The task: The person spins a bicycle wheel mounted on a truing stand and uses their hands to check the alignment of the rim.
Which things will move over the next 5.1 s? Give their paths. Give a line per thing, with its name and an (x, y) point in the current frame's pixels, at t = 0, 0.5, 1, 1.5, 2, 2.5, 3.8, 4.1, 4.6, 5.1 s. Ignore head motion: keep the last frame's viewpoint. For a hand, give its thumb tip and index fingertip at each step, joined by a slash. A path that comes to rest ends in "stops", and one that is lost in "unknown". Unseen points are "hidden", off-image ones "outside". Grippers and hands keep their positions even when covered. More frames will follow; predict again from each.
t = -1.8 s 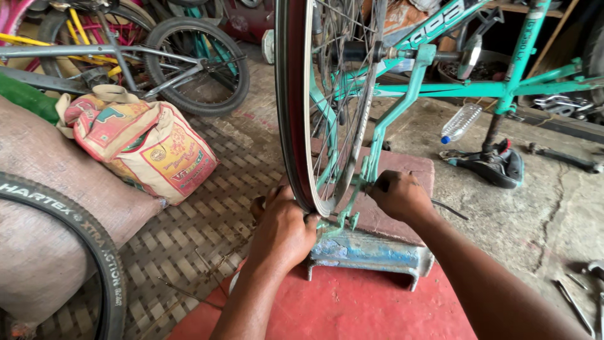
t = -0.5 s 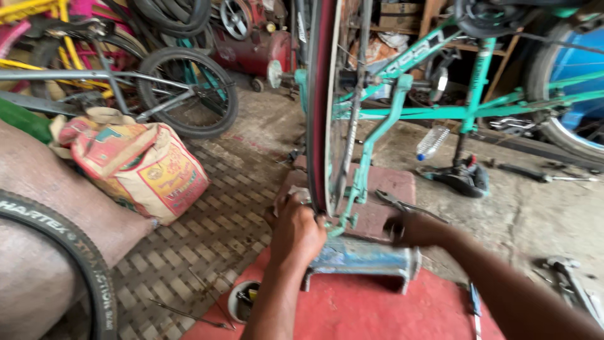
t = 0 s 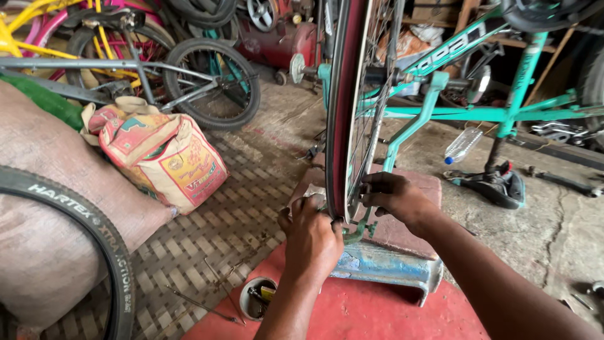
small round metal spoke wrench: (364, 190) (358, 194) (356, 192) (356, 194) (372, 190) (364, 191) (357, 195) (356, 196) (361, 192) (355, 198)
left hand: (338, 224)/(332, 221) (341, 224)/(342, 214) (340, 223)/(341, 217) (342, 222)/(342, 212) (339, 223)/(339, 217) (340, 224)/(341, 216) (340, 223)/(341, 215) (339, 224)/(340, 214) (340, 225)/(343, 216) (339, 223)/(341, 210)
right hand: (365, 198)/(362, 183) (361, 202)/(355, 189) (357, 199)/(359, 190) (353, 197)/(358, 192) (372, 188)/(369, 179) (371, 193)/(363, 182) (365, 196)/(357, 188) (365, 198)/(357, 186) (368, 195)/(361, 179) (362, 201)/(359, 190)

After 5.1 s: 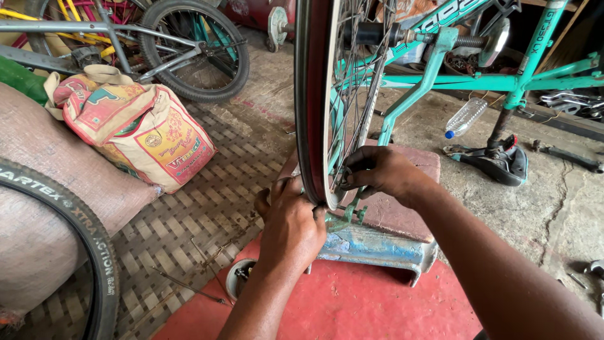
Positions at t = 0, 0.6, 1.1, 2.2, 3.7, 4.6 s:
small round metal spoke wrench: (343, 179) (354, 175) (363, 172) (338, 181) (339, 177) (343, 181)
right hand: (351, 183)/(348, 170) (343, 168)/(348, 162) (359, 160)/(357, 162) (333, 173)/(341, 178) (341, 181)/(337, 169) (347, 177)/(347, 180)

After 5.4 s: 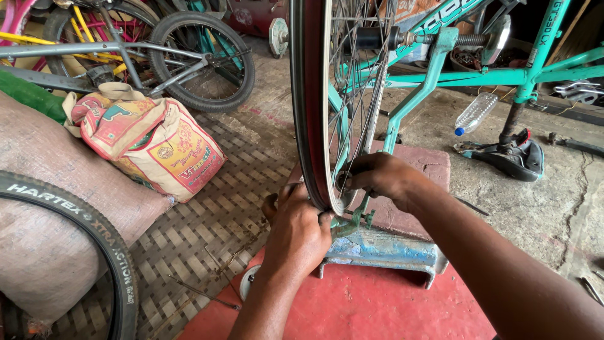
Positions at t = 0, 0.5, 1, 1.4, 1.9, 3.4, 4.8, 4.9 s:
bicycle wheel with red rim strip: (338, 80) (344, 71) (313, 82) (295, 85) (350, 64) (345, 64) (388, 57) (393, 60)
small round metal spoke wrench: (345, 184) (357, 169) hidden hidden hidden hidden hidden hidden
left hand: (329, 215)/(331, 205) (329, 216)/(332, 208) (267, 141)/(275, 134) (289, 140)/(285, 141) (300, 208)/(297, 183) (294, 201)/(297, 184) (340, 223)/(335, 203) (348, 226)/(341, 203)
right hand: (348, 186)/(344, 179) (355, 177)/(351, 170) (370, 192)/(368, 183) (357, 220)/(360, 209) (357, 215)/(359, 206) (355, 211)/(358, 205) (395, 231)/(399, 216) (401, 230)/(406, 212)

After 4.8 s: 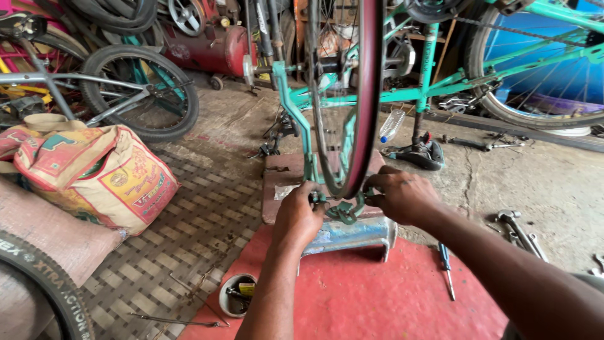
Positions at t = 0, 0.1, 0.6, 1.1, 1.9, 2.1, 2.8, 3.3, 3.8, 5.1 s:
left hand: (326, 204)/(319, 190) (333, 204)/(324, 188) (324, 199)/(321, 183) (319, 202)/(312, 178) (322, 201)/(308, 200) (321, 204)/(306, 200) (355, 108)/(344, 120) (312, 194)/(306, 194) (342, 198)/(336, 194) (337, 194)/(334, 196)

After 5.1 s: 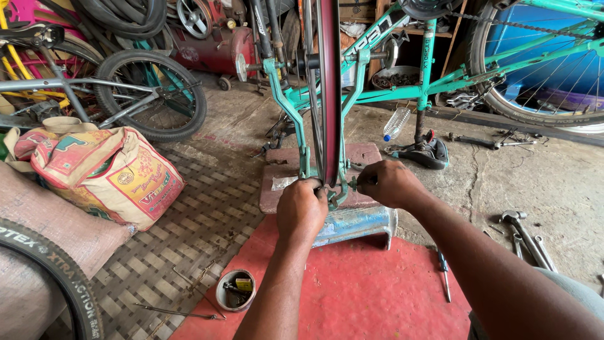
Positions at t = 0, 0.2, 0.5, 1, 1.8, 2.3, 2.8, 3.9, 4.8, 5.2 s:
bicycle wheel with red rim strip: (324, 78) (324, 77) (324, 77) (327, 76) (327, 75) (322, 75) (310, 80) (296, 87) stops
left hand: (323, 188)/(321, 191) (325, 189)/(320, 191) (330, 187)/(321, 190) (332, 179)/(323, 185) (327, 165)/(318, 172) (326, 179)/(318, 182) (305, 175)/(296, 182) (310, 195)/(306, 189) stops
right hand: (360, 188)/(359, 182) (360, 188)/(360, 181) (356, 188)/(360, 179) (356, 186)/(362, 180) (356, 188)/(358, 184) (358, 185)/(359, 181) (347, 198)/(349, 187) (327, 161)/(318, 153) (311, 173)/(320, 163) (309, 172)/(320, 164)

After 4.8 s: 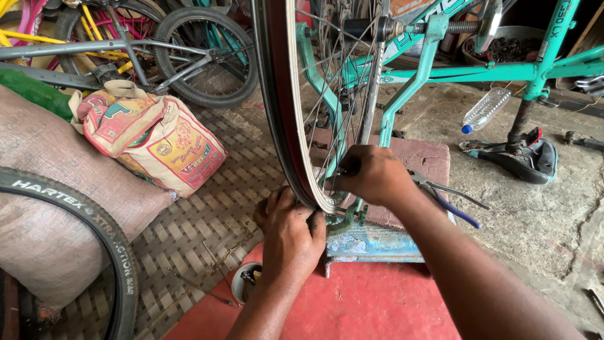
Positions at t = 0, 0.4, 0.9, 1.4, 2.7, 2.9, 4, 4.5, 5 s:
small round metal spoke wrench: (338, 176) (340, 177) (343, 178) (332, 185) (331, 183) (338, 178) hidden (334, 184) (335, 191)
left hand: (320, 215)/(317, 212) (319, 215)/(318, 211) (323, 215)/(321, 204) (320, 215)/(320, 203) (319, 216)/(321, 200) (319, 216)/(321, 202) (320, 214)/(321, 196) (321, 217)/(323, 204) (323, 216)/(323, 203)
right hand: (330, 184)/(346, 170) (329, 181)/(347, 171) (338, 180)/(344, 170) (329, 182)/(336, 173) (335, 176)/(333, 169) (342, 161)/(339, 160) (333, 175)/(342, 170) (338, 167)/(334, 166) (332, 174)/(343, 173)

